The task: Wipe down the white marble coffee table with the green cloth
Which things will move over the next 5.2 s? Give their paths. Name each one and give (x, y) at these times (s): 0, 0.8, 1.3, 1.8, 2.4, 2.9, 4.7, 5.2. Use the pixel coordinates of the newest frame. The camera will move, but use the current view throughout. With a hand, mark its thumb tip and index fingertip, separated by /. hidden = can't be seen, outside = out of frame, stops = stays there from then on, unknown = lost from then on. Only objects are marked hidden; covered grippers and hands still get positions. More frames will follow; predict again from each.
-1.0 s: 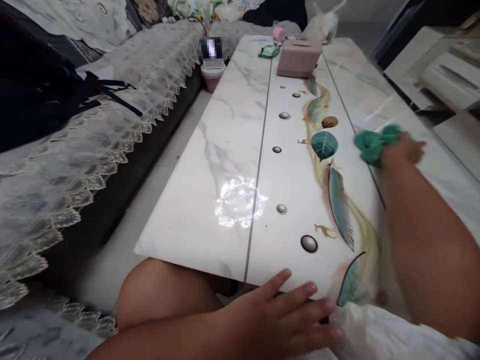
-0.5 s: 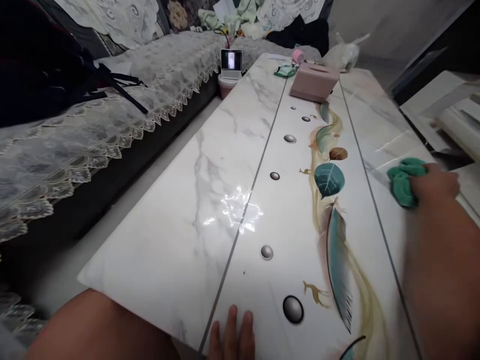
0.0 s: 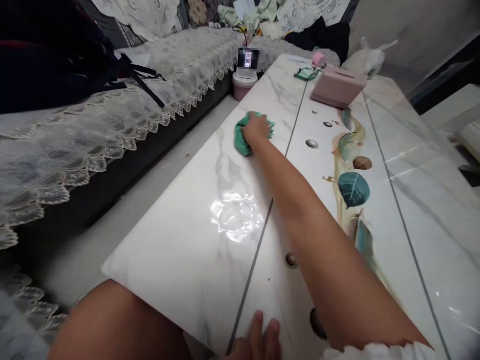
green cloth: (249, 134) (422, 207) (449, 238) (343, 182) (222, 161) hidden (171, 191) (341, 253)
left hand: (261, 343)/(268, 327) outside/(271, 355) outside/(272, 356) outside/(278, 359) outside/(262, 354) outside/(299, 340) unknown
right hand: (245, 121)/(252, 119) (438, 215)/(464, 209) (442, 236)/(462, 232) (340, 182)/(342, 178) (224, 165)/(228, 158) unknown

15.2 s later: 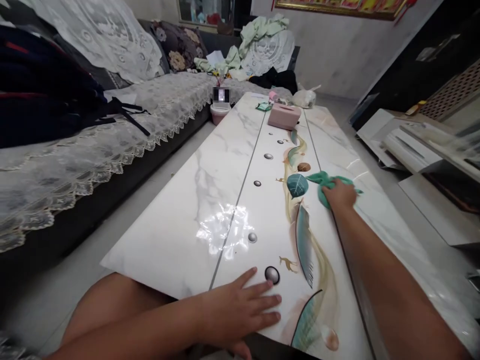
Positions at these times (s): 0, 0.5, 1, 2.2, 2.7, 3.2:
green cloth: (330, 187) (184, 165) (317, 190) (167, 185) (409, 275) (410, 270)
left hand: (255, 347)/(277, 310) (251, 318)/(267, 309) (237, 328)/(263, 314) unknown
right hand: (324, 187)/(332, 182) (184, 166)/(184, 158) (315, 195)/(320, 189) (167, 187)/(168, 177) (409, 272)/(411, 267) (410, 273)/(414, 259)

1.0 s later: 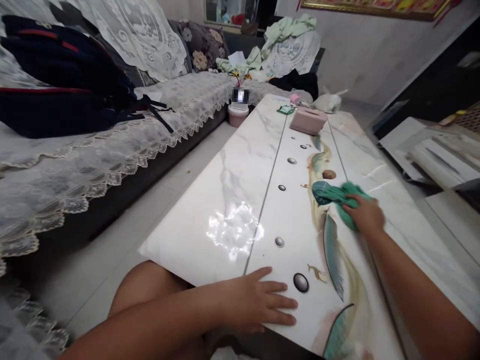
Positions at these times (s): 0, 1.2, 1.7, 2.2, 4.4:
green cloth: (343, 200) (193, 183) (449, 301) (449, 295) outside
right hand: (342, 205)/(346, 199) (194, 185)/(194, 175) (449, 297)/(450, 292) (451, 299)/(454, 284) (469, 336)/(473, 328)

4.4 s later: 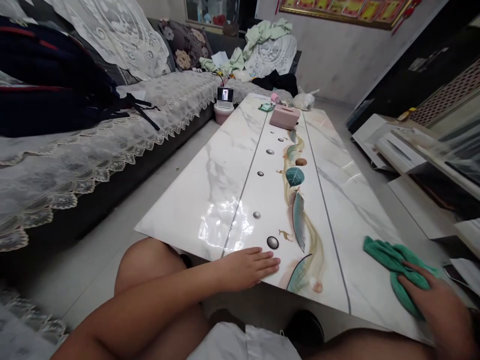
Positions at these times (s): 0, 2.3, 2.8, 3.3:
green cloth: (402, 269) (185, 214) (145, 215) (266, 246)
right hand: (393, 268)/(397, 263) (185, 242)/(167, 228) (131, 247)/(131, 234) (274, 262)/(264, 250)

